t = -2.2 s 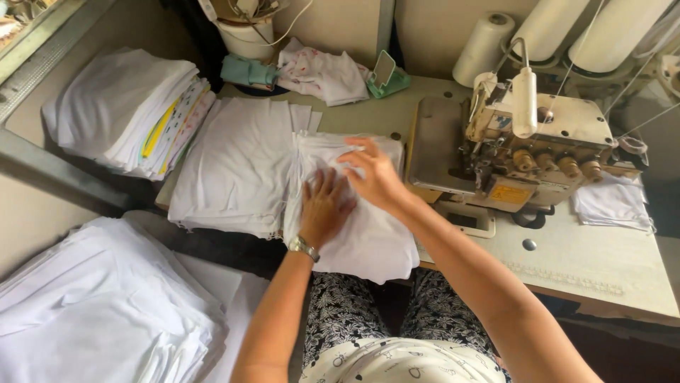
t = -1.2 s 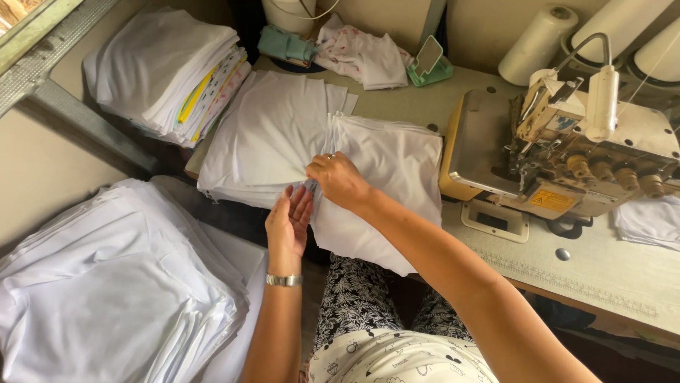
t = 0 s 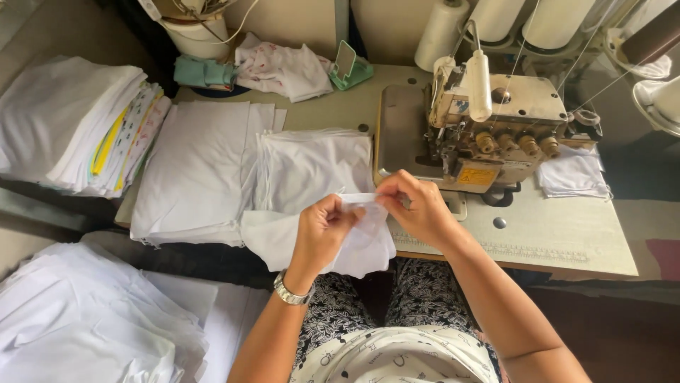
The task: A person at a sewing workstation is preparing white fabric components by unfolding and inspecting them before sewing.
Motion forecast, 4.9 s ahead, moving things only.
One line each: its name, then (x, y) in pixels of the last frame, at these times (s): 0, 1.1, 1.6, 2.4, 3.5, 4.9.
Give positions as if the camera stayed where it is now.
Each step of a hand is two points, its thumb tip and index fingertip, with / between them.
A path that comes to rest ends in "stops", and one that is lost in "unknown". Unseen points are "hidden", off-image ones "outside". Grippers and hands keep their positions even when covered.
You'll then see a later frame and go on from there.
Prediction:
white fabric piece: (345, 234) (488, 221) (401, 189) (402, 192) (417, 177) (410, 175)
left hand: (363, 213)/(353, 222) (375, 235)/(354, 234) (406, 110)/(403, 116) (424, 149)/(425, 141) (425, 185)/(429, 176) (412, 155)/(410, 143)
right hand: (380, 200)/(378, 190) (589, 189)/(576, 195) (424, 256)/(410, 242) (426, 194)/(436, 169) (451, 195)/(465, 161) (428, 200)/(448, 186)

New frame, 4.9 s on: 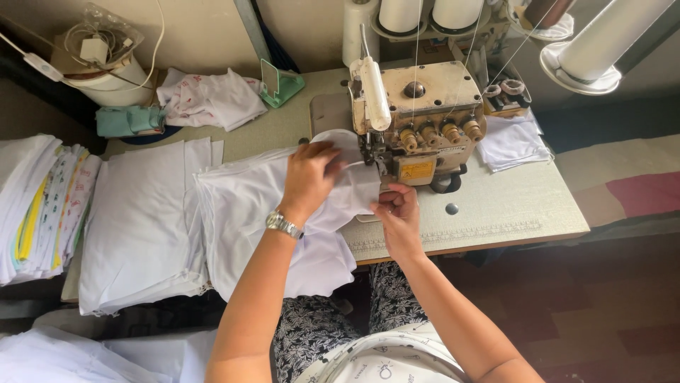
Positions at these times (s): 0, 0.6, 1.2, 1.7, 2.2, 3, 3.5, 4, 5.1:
white fabric piece: (345, 186) (334, 185) (313, 195) (293, 207) (282, 204) (295, 198) (290, 197) (300, 197) (288, 171)
left hand: (345, 164)/(341, 153) (298, 197)/(299, 192) (237, 223)/(237, 226) (235, 215)/(241, 227) (201, 193)/(203, 168) (217, 199)/(224, 180) (220, 187)/(216, 184) (227, 175)/(228, 194) (228, 140)/(240, 152)
right hand: (373, 205)/(390, 186) (365, 202)/(369, 195) (371, 202)/(377, 198) (367, 204)/(370, 206) (368, 212)/(372, 217) (363, 225)/(361, 224) (364, 224)/(365, 224) (365, 218)/(367, 217) (364, 216)/(367, 209)

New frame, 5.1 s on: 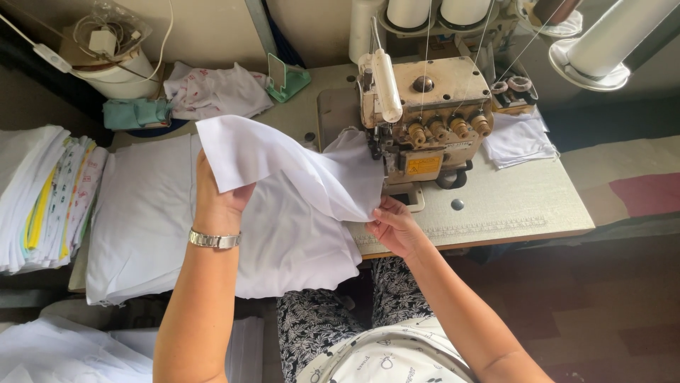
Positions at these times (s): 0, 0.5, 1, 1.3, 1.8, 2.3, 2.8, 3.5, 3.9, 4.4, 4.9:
white fabric piece: (297, 165) (297, 175) (300, 178) (300, 180) (308, 186) (315, 193) (315, 179) (320, 184) (321, 185) stops
left hand: (240, 133)/(251, 145) (238, 151)/(250, 163) (240, 159)/(251, 169) (242, 164)/(253, 174) (245, 179)/(256, 188) (255, 188)/(264, 201) (253, 187)/(243, 161) (268, 190)/(263, 178) (269, 194)/(267, 185) (276, 204)/(275, 194) (279, 207)/(278, 197)
right hand: (371, 211)/(375, 205) (377, 214)/(376, 195) (378, 215)/(375, 211) (378, 212)/(379, 203) (379, 202)/(377, 197) (376, 196)/(377, 195) (373, 212)/(373, 209) (375, 216)/(378, 215) (376, 214)/(380, 212) (379, 206)/(380, 202) (378, 205)/(379, 202)

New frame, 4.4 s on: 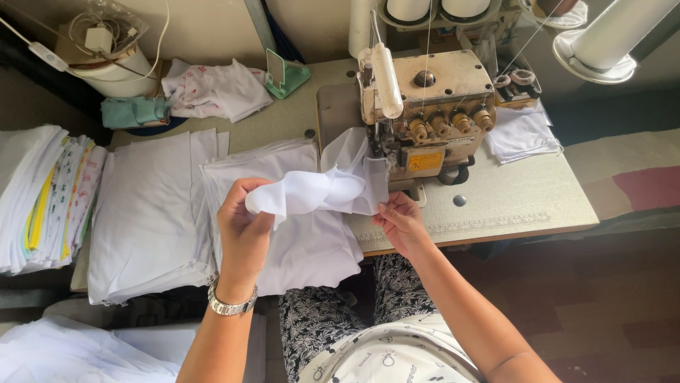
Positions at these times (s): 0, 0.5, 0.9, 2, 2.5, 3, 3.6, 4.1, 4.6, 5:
white fabric piece: (324, 187) (325, 188) (325, 189) (330, 193) (332, 193) (336, 193) stops
left hand: (275, 206)/(274, 196) (279, 208)/(277, 198) (271, 202)/(267, 194) (266, 204)/(264, 205) (272, 203)/(273, 206) (279, 198)/(280, 206) (286, 202)/(290, 210) stops

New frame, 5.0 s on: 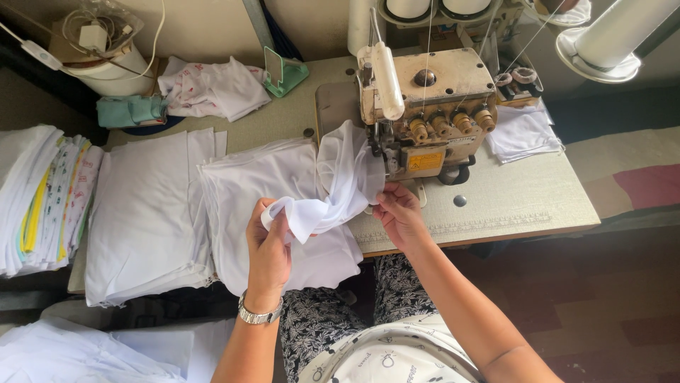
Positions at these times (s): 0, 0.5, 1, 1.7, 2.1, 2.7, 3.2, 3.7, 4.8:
white fabric piece: (340, 194) (330, 189) (317, 179) (306, 192) (326, 228) (400, 227) (404, 233) (347, 252) (310, 256)
left hand: (286, 206)/(290, 218) (278, 215)/(276, 225) (273, 223)/(271, 224) (276, 264)/(275, 255) (318, 311)/(312, 314) (397, 285)/(394, 287) (377, 242)/(354, 201) (344, 221)/(347, 232) (226, 254)/(196, 268)
right hand: (378, 195)/(381, 188) (363, 201)/(363, 176) (358, 185)/(348, 158) (344, 197)/(336, 165) (353, 204)/(351, 175) (400, 160)/(395, 155) (393, 190)/(405, 170) (385, 256)/(376, 233) (431, 202)/(431, 194)

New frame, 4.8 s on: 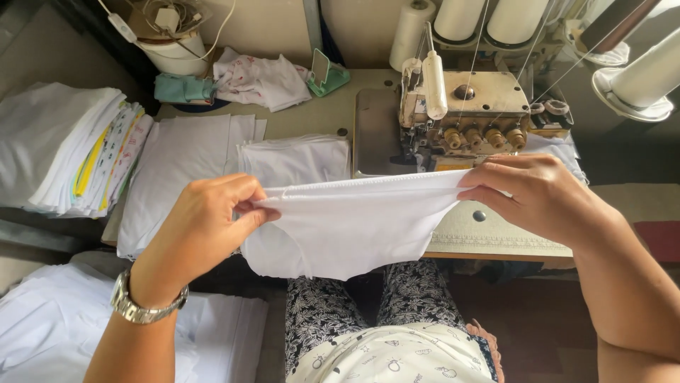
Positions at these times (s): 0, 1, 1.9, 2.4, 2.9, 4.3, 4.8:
white fabric piece: (351, 223) (293, 289) (298, 191) stops
white fabric piece: (178, 170) (178, 170) (178, 170) (172, 186) (179, 190) (370, 201) (400, 180)
left hand: (273, 214)/(248, 220) (192, 285)/(175, 274) (242, 236)/(247, 230) (204, 257)/(209, 249) (188, 234)/(194, 239) (269, 188)/(297, 192) (299, 106)/(301, 123)
right hand: (464, 195)/(465, 188) (423, 216)/(422, 225) (230, 204)/(219, 204) (208, 209)/(209, 213) (237, 208)/(228, 209) (466, 186)/(461, 195) (545, 141)/(561, 122)

